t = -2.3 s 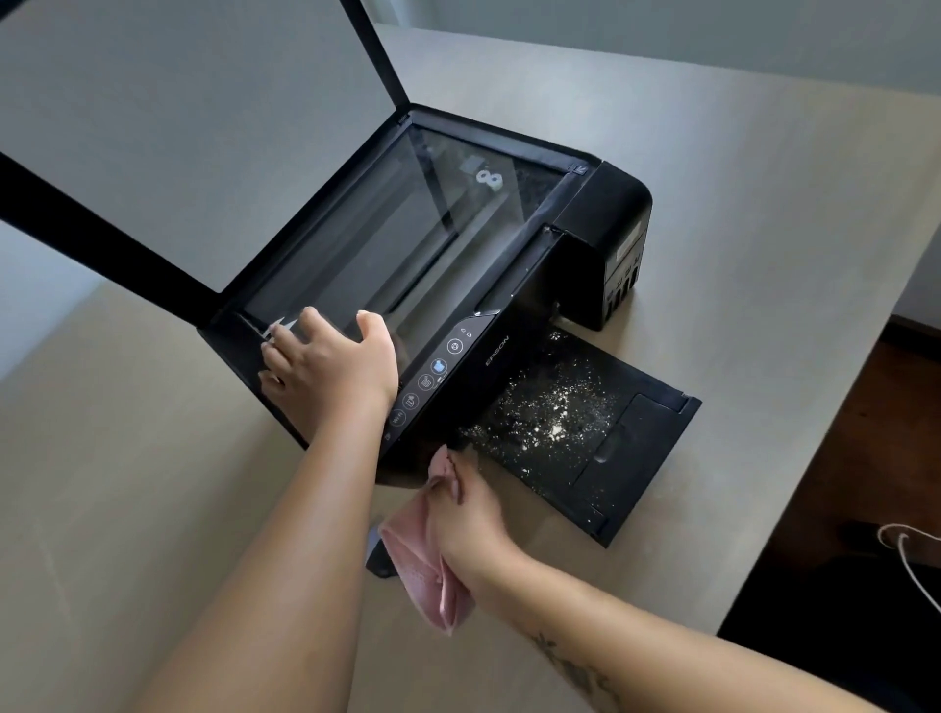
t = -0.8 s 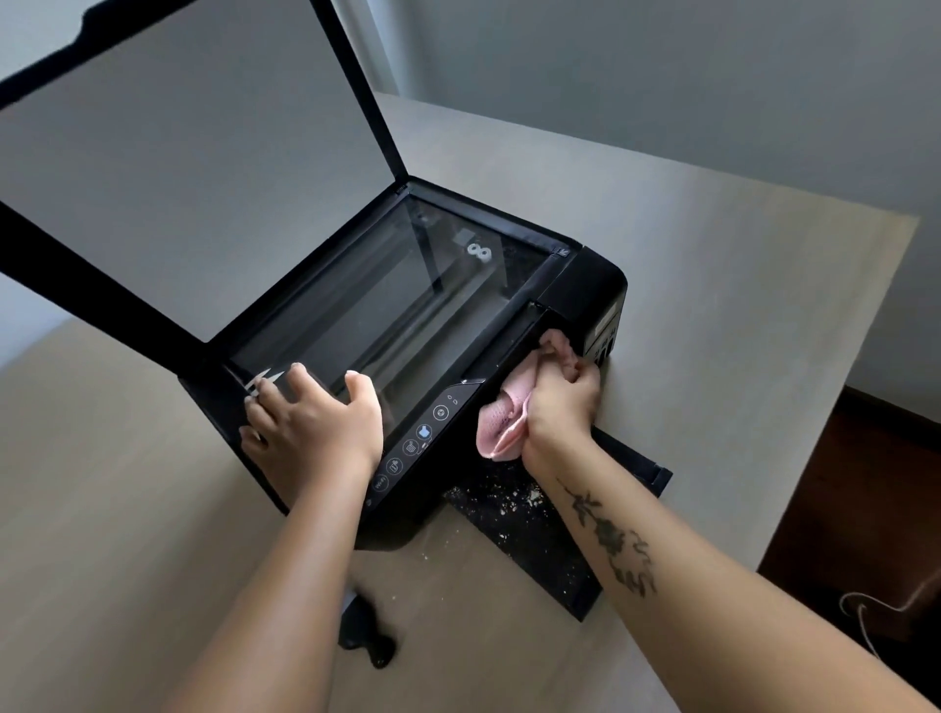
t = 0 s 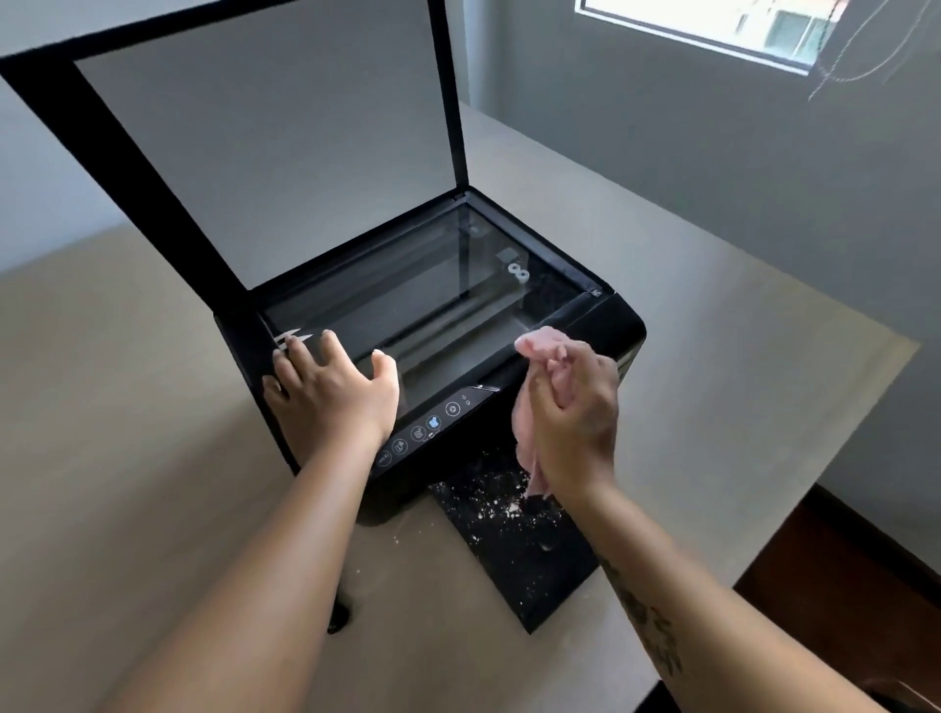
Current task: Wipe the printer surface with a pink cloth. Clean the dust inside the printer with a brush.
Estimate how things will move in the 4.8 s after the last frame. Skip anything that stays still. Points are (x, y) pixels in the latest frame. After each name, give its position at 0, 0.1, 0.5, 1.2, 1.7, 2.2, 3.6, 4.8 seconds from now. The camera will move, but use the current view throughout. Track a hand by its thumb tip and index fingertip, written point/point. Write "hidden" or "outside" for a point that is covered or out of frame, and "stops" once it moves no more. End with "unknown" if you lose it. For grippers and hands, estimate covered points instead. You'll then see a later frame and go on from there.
pink cloth: (532, 400) (533, 371) (559, 367) (598, 330) (621, 327) (582, 328) outside outside
small black brush with pale bristles: (338, 612) (338, 612) (338, 612) (338, 612) (338, 612) (338, 612) (338, 612) (364, 581)
left hand: (374, 355)/(324, 339) (374, 355)/(323, 339) (370, 355)/(319, 337) (405, 356)/(376, 345) (601, 310)/(581, 279) (517, 339)/(516, 349) outside outside/(344, 679)
right hand: (543, 365)/(547, 354) (520, 374)/(524, 361) (565, 342)/(550, 333) (595, 337)/(559, 301) (618, 334)/(609, 302) (599, 302)/(581, 292) outside (377, 580)/(379, 581)

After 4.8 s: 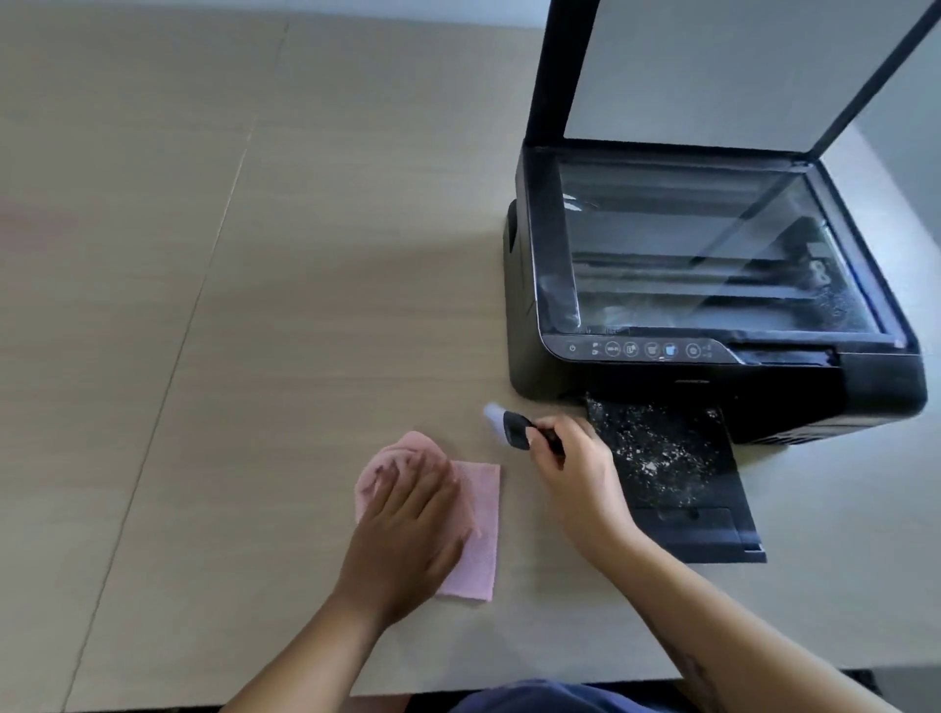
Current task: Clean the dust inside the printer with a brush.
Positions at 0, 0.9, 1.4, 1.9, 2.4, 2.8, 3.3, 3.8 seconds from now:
pink cloth: (441, 515) (466, 526) stops
small black brush with pale bristles: (518, 429) (743, 414) (695, 424) (609, 424) (627, 420) (744, 437) (637, 440) (641, 457)
left hand: (459, 530)/(449, 482) (618, 286)/(595, 242) (629, 283)/(616, 248) (618, 281)/(608, 258) stops
right hand: (534, 436)/(533, 437) (755, 431)/(755, 409) (699, 426)/(700, 425) (621, 418)/(623, 423) (619, 421)/(626, 419) (768, 423)/(764, 442) (660, 426)/(661, 455) (636, 461)/(648, 468)

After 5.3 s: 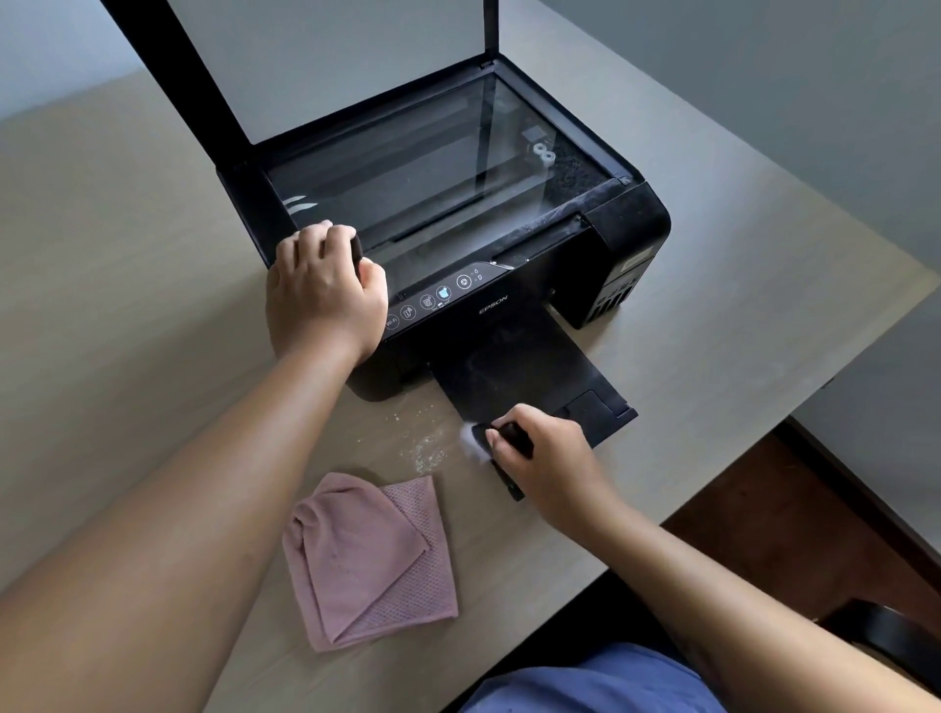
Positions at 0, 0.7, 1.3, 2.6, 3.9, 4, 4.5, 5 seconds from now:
small black brush with pale bristles: (491, 438) (531, 447) (619, 394) (557, 346) (555, 420) (596, 388) (559, 414) (564, 394)
right hand: (493, 434)/(505, 441) (541, 436)/(549, 449) (621, 383)/(633, 396) (554, 342)/(557, 346) (568, 414)/(564, 413) (589, 394)/(594, 405) (561, 412)/(555, 410) (561, 398)/(553, 387)

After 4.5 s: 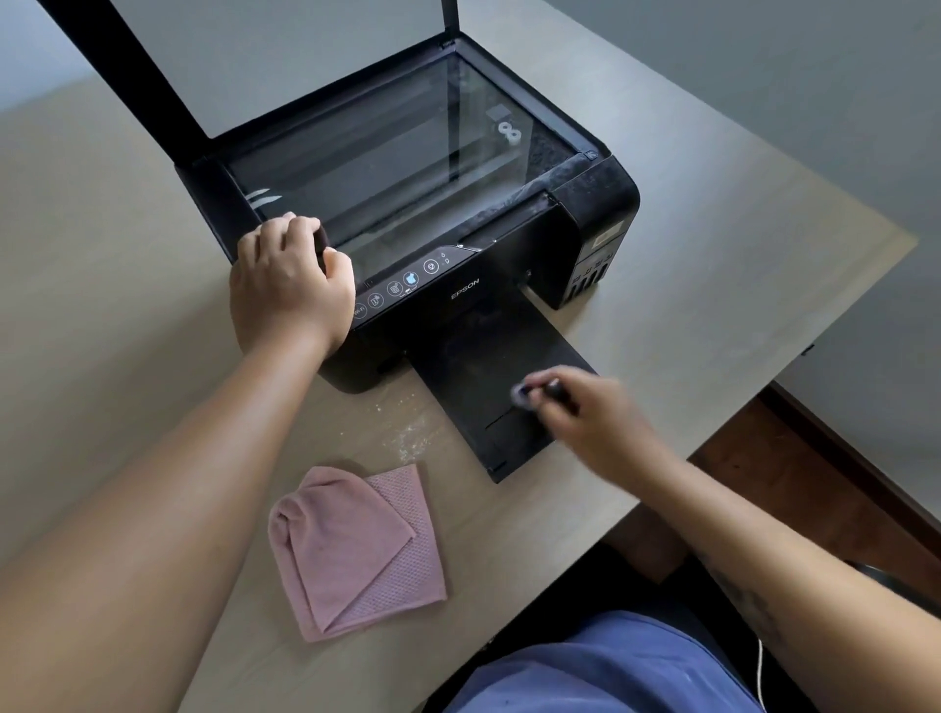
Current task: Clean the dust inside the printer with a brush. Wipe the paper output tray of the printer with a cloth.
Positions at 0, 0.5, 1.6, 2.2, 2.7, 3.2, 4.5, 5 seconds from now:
pink cloth: (357, 551) (357, 551) (357, 551) (357, 551) (365, 554) (391, 566) (468, 400) (521, 377)
small black brush with pale bristles: (535, 394) (535, 378) (506, 373) (369, 419) (265, 447) stops
left hand: (322, 250)/(310, 227) (319, 256)/(311, 231) (337, 257)/(307, 230) (261, 501)/(213, 499) (251, 606)/(217, 595) (231, 581)/(198, 572) (306, 232)/(266, 204) (308, 227)/(268, 203)
right hand: (537, 392)/(532, 390) (536, 378)/(529, 368) (530, 383)/(495, 364) (398, 427)/(359, 422) (314, 545)/(279, 498) (332, 545)/(297, 543) (428, 405)/(408, 365) (462, 368)/(476, 336)

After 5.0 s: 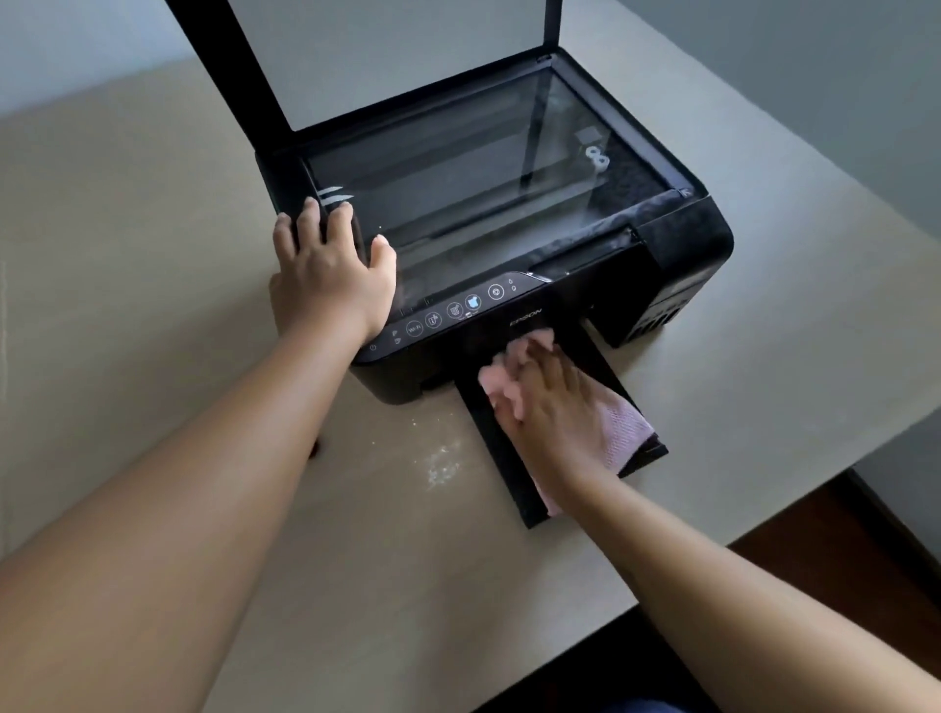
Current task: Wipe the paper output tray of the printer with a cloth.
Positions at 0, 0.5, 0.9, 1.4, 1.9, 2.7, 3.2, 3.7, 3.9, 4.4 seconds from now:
pink cloth: (566, 415) (591, 407) (617, 423) (617, 448) (586, 457) (598, 430) (550, 458) (569, 457) (574, 466) (532, 486)
left hand: (375, 234)/(339, 204) (378, 237)/(341, 205) (378, 237)/(342, 207) (376, 237)/(342, 204) (376, 237)/(342, 204) (376, 236)/(342, 206) (374, 221)/(365, 203) (543, 504)/(522, 478) (519, 474)/(516, 469) (469, 513)/(462, 512)
right hand: (507, 398)/(526, 366) (523, 378)/(528, 345) (572, 408)/(582, 360) (569, 438)/(575, 388) (541, 480)/(536, 430) (534, 423)/(551, 372) (571, 483)/(588, 404) (616, 499)/(602, 464) (611, 452)/(604, 450) (469, 357)/(447, 370)

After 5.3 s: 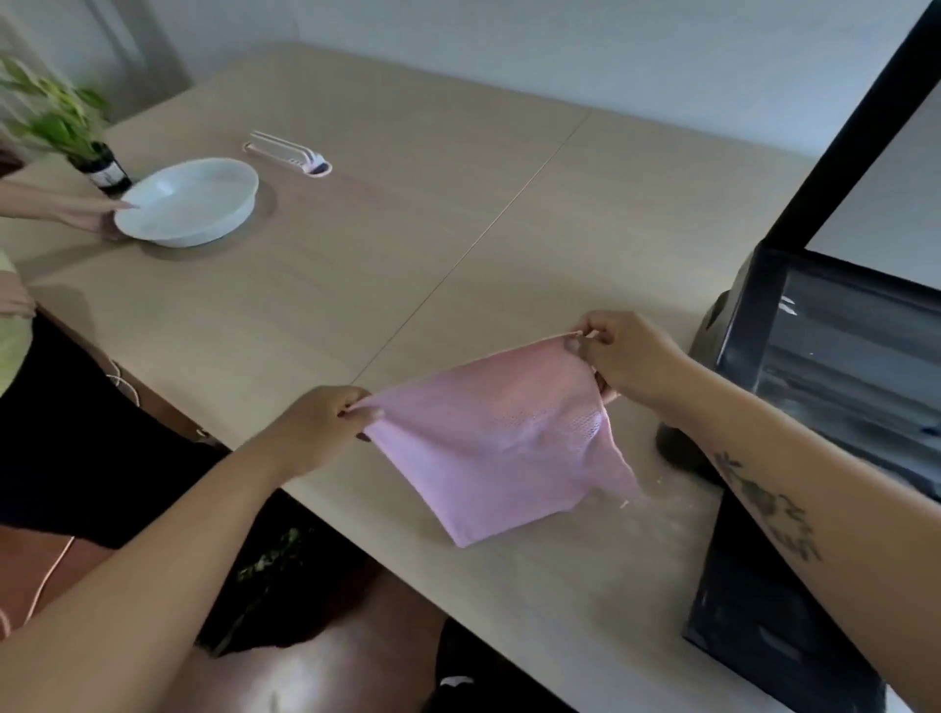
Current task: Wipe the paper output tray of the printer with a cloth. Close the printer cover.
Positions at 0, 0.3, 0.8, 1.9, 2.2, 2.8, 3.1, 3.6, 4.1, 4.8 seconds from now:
pink cloth: (500, 435) (467, 441) (475, 453) stops
small black brush with pale bristles: (570, 398) (570, 398) (570, 398) (570, 398) (576, 416) (584, 451) stops
black printer scanner lid with white underside: (882, 184) (882, 184) (882, 184) (882, 184) (882, 184) (882, 184) (882, 184) (882, 184) outside (903, 392)
left hand: (376, 409)/(376, 428) (365, 443)/(388, 435) (433, 487)/(431, 454) (474, 478)/(464, 435) (485, 482)/(478, 432) (558, 453)/(547, 406) (771, 372)/(773, 306) outside outside (863, 443)/(844, 376)
right hand: (572, 342)/(568, 354) (557, 396)/(539, 399) (531, 454)/(552, 455) (562, 439)/(569, 419) (566, 467)/(576, 435) (724, 448)/(723, 438) outside outside outside outside

